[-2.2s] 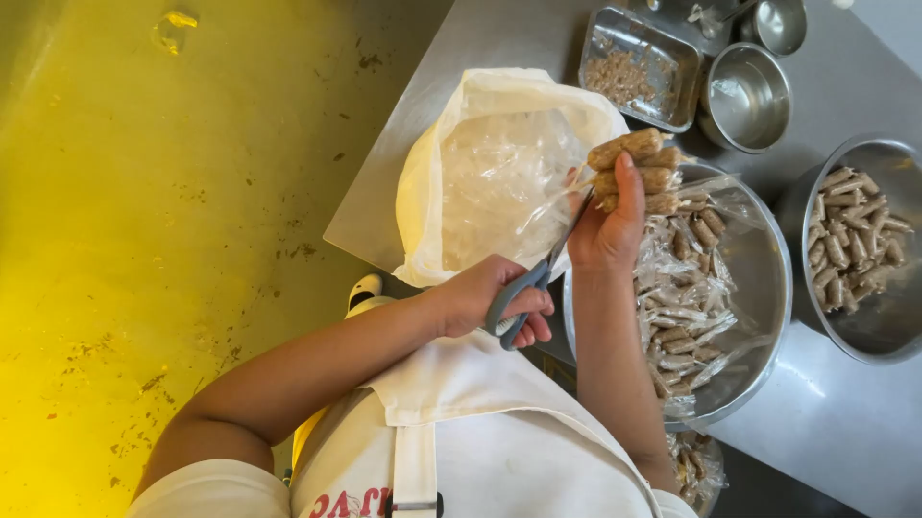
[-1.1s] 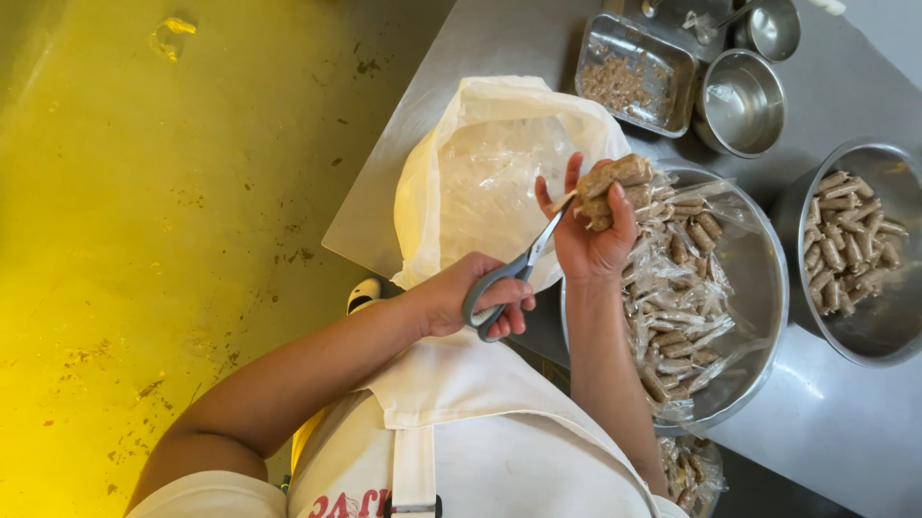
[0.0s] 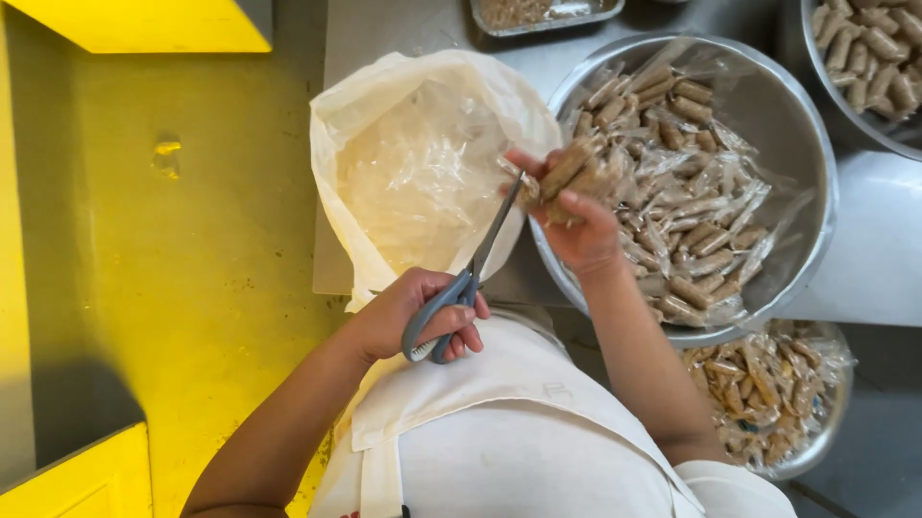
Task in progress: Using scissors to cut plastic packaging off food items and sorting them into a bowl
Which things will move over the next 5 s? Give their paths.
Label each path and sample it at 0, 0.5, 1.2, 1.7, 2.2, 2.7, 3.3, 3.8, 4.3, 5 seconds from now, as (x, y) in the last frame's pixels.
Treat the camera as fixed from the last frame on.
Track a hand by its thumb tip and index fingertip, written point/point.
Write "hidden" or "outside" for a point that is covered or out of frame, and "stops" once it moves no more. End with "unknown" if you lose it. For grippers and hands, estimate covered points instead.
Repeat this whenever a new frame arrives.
grey-handled scissors: (465, 282) (423, 291) (392, 260) (439, 256) (518, 258) (557, 274) (566, 270) (572, 269) (550, 271) (502, 282)
bunch of plastic-wrapped sausages: (575, 180) (527, 197) (595, 177) hidden hidden hidden hidden hidden hidden hidden
bunch of plastic-wrapped sausages: hidden hidden hidden hidden (806, 202) (825, 198) (743, 167) (694, 148) (651, 186) (637, 171)
left hand: (477, 316)/(483, 318) (427, 333)/(429, 323) (401, 287)/(405, 280) (452, 287)/(451, 278) (531, 288)/(527, 279) (567, 301)/(564, 288) (585, 293)/(577, 282) (588, 292)/(581, 278) (567, 296)/(560, 284) (503, 324)/(488, 302)
right hand: (566, 195)/(553, 157) (506, 231)/(513, 175) (580, 206)/(587, 189) (638, 249)/(643, 248) (851, 183)/(830, 183) (838, 186)/(851, 153) (717, 261)/(710, 241) (700, 165)/(695, 129) (648, 206)/(641, 174) (611, 215)/(630, 153)

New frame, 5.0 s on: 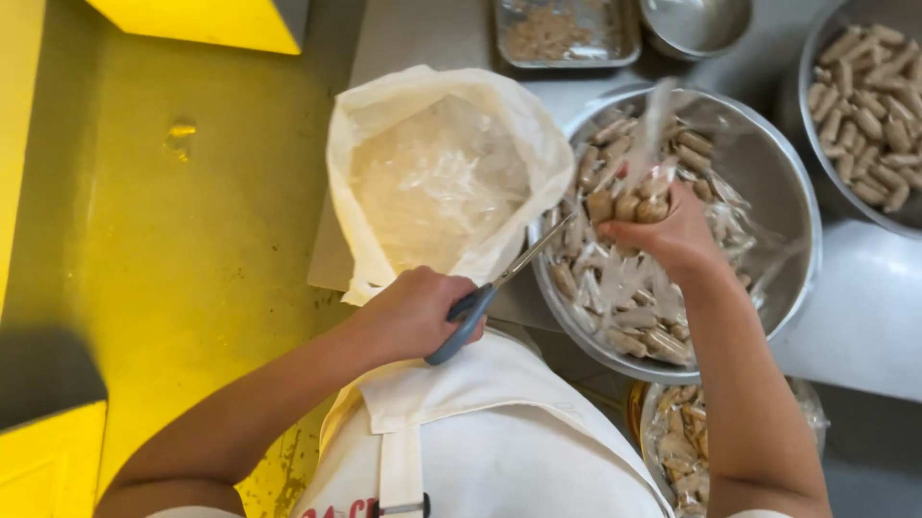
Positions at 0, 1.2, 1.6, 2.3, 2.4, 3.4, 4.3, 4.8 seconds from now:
grey-handled scissors: (488, 291) (397, 286) (391, 282) (387, 274) (384, 275) (427, 276) (433, 261) (424, 269)
bunch of plastic-wrapped sausages: (628, 203) (471, 213) (464, 210) (462, 208) (457, 209) (538, 119) (522, 149) (532, 158)
left hand: (484, 331)/(472, 310) (386, 321)/(382, 316) (380, 322)/(379, 321) (379, 312)/(380, 313) (377, 311)/(378, 315) (428, 310)/(438, 323) (442, 291)/(448, 303) (433, 296)/(440, 307)
right hand: (599, 241)/(623, 185) (463, 247)/(456, 177) (467, 227)/(450, 165) (482, 209)/(440, 140) (484, 203)/(431, 142) (545, 103)/(545, 79) (533, 133)/(535, 115) (539, 142)/(545, 128)

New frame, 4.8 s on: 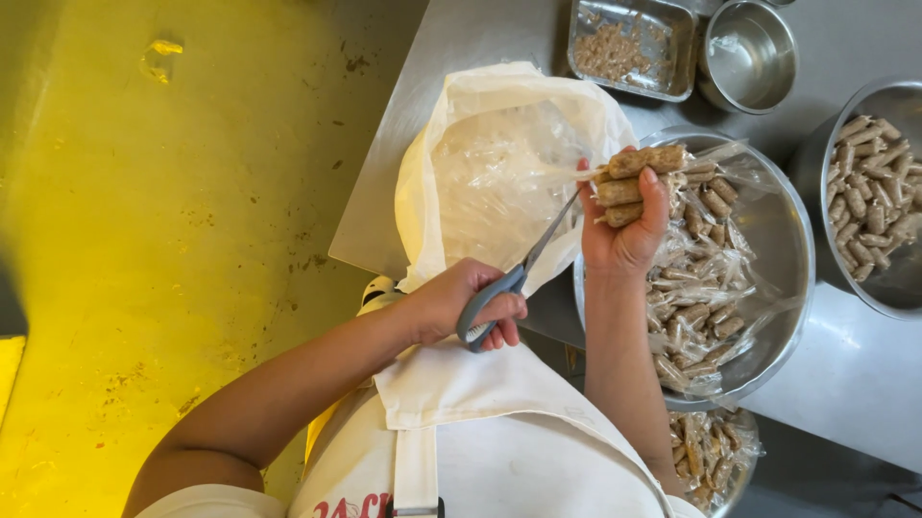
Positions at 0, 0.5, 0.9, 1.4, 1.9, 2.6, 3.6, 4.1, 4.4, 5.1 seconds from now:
grey-handled scissors: (516, 275) (519, 282) (478, 261) (523, 266) (557, 265) (583, 269) (592, 270) (569, 291) (521, 278) (472, 282)
bunch of plastic-wrapped sausages: (632, 184) (619, 197) (880, 209) hidden hidden hidden hidden hidden hidden hidden
bunch of plastic-wrapped sausages: hidden hidden hidden hidden (721, 213) (640, 265) (647, 268) (716, 219) (648, 214) (591, 209)
left hand: (524, 305)/(523, 315) (528, 315)/(527, 323) (493, 288)/(490, 298) (537, 288)/(535, 299) (572, 285)/(568, 292) (597, 289)/(589, 290) (606, 296)/(598, 290) (572, 329)/(552, 308) (508, 313)/(487, 303) (463, 320)/(448, 318)
right hand: (650, 172)/(650, 158) (633, 183)/(634, 171) (887, 254)/(872, 218) (630, 225)/(632, 230) (728, 210)/(729, 199) (638, 286)/(644, 258) (640, 269)/(660, 266) (688, 235)/(704, 195) (617, 259)/(637, 197) (580, 245)/(592, 209)

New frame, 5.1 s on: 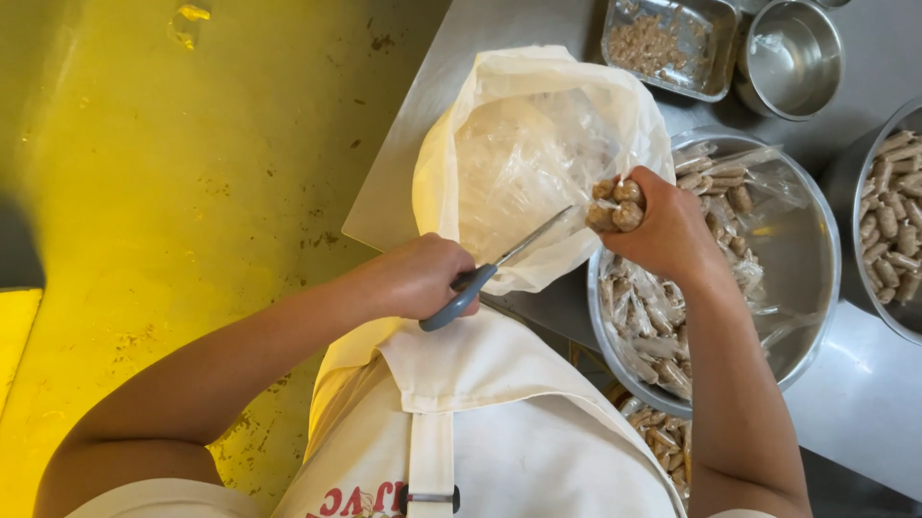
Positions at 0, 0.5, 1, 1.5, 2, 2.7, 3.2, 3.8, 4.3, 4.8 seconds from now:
grey-handled scissors: (487, 270) (484, 274) (470, 259) (473, 263) (472, 242) (535, 283) (536, 284) (539, 271) (537, 264) (528, 267)
bunch of plastic-wrapped sausages: (615, 206) (585, 200) (568, 214) (578, 219) (603, 204) (666, 161) (654, 171) (639, 184) (642, 189) (664, 189)
left hand: (474, 308)/(459, 306) (470, 311)/(461, 303) (458, 303)/(454, 302) (466, 301)/(469, 299) (475, 284)/(471, 288) (541, 316)/(536, 325) (543, 318)/(536, 324) (547, 309)/(541, 313) (543, 300)/(539, 307) (537, 294)/(535, 306)
right hand: (600, 242)/(617, 206) (585, 231)/(589, 199) (589, 231)/(576, 205) (569, 254)/(562, 210) (579, 230)/(589, 190) (681, 148)/(671, 131) (661, 160)/(661, 145) (666, 181)/(652, 159) (662, 194)/(658, 166) (690, 195)/(688, 167)

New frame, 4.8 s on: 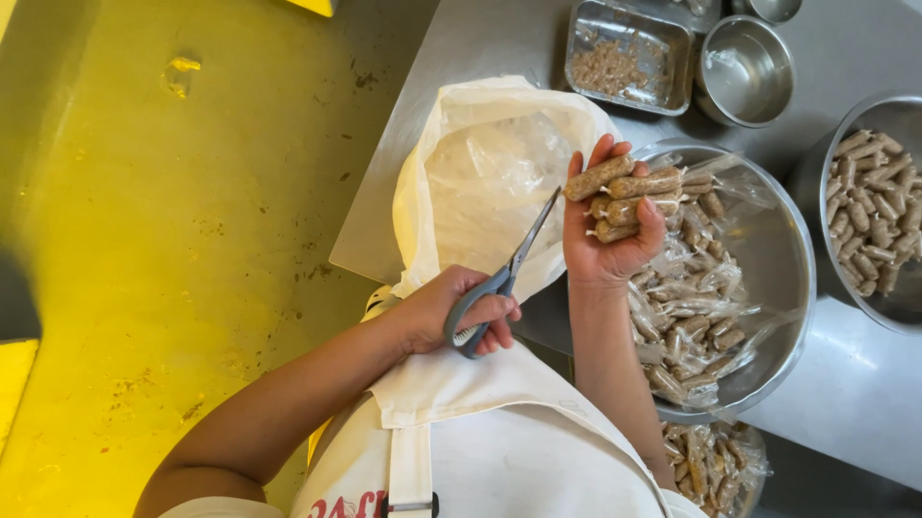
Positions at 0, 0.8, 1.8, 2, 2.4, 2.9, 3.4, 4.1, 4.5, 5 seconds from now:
grey-handled scissors: (503, 279) (512, 265) (540, 274) (536, 268) (523, 265) (539, 274) (538, 277) (540, 281) stops
bunch of plastic-wrapped sausages: hidden hidden (736, 275) (663, 278) (680, 323) (733, 311) (688, 314) (719, 348) (691, 339) (681, 339)
left hand: (512, 304)/(513, 317) (522, 289)/(523, 303) (549, 297)/(545, 305) (546, 293)/(542, 300) (535, 289)/(531, 302) (550, 299)/(542, 310) (549, 300)/(543, 311) (550, 307)/(544, 316) stops
right hand: (646, 201)/(642, 176) (652, 264)/(654, 260) (738, 275)/(733, 271) (654, 283)/(663, 282) (678, 324)/(692, 334) (720, 315)/(740, 308) (674, 318)/(697, 320) (700, 358)/(707, 365) (683, 350)/(693, 352) (663, 353)/(672, 351)

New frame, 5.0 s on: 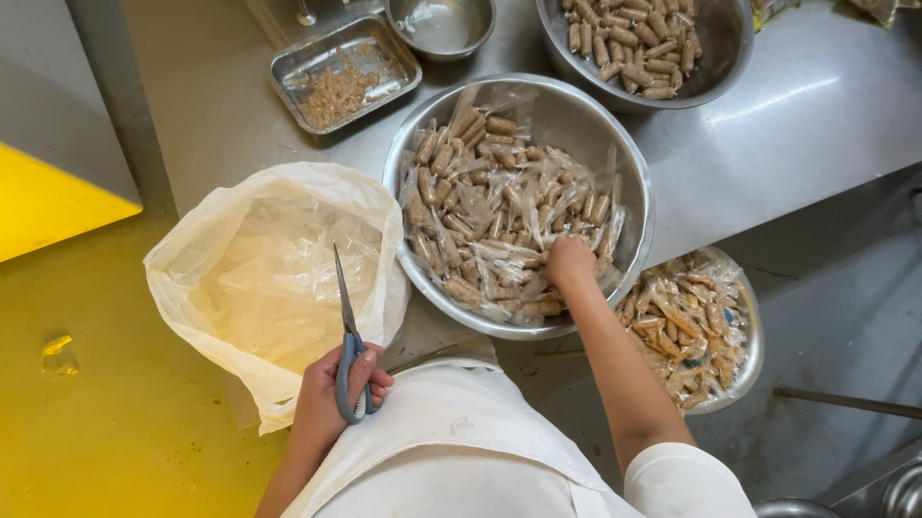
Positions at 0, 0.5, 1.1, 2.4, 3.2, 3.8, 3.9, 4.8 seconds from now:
grey-handled scissors: (351, 338) (372, 341) (367, 342) (368, 325) (363, 320) (359, 319) (357, 324) (365, 315)
bunch of plastic-wrapped sausages: (556, 248) (542, 256) (592, 209) (546, 242) (550, 242) (598, 212) (601, 212) (658, 182)
left hand: (373, 350)/(383, 356) (391, 357)/(398, 359) (387, 357)/(393, 359) (389, 339)/(396, 347) (385, 332)/(391, 342) (380, 334)/(387, 342) (380, 334)/(386, 343) (386, 331)/(392, 337)
right hand: (552, 270)/(559, 262) (539, 276)/(538, 246) (581, 232)/(591, 222) (550, 264)/(557, 235) (553, 265)/(561, 236) (568, 222)/(588, 207) (575, 211)/(592, 199) (664, 167)/(672, 152)

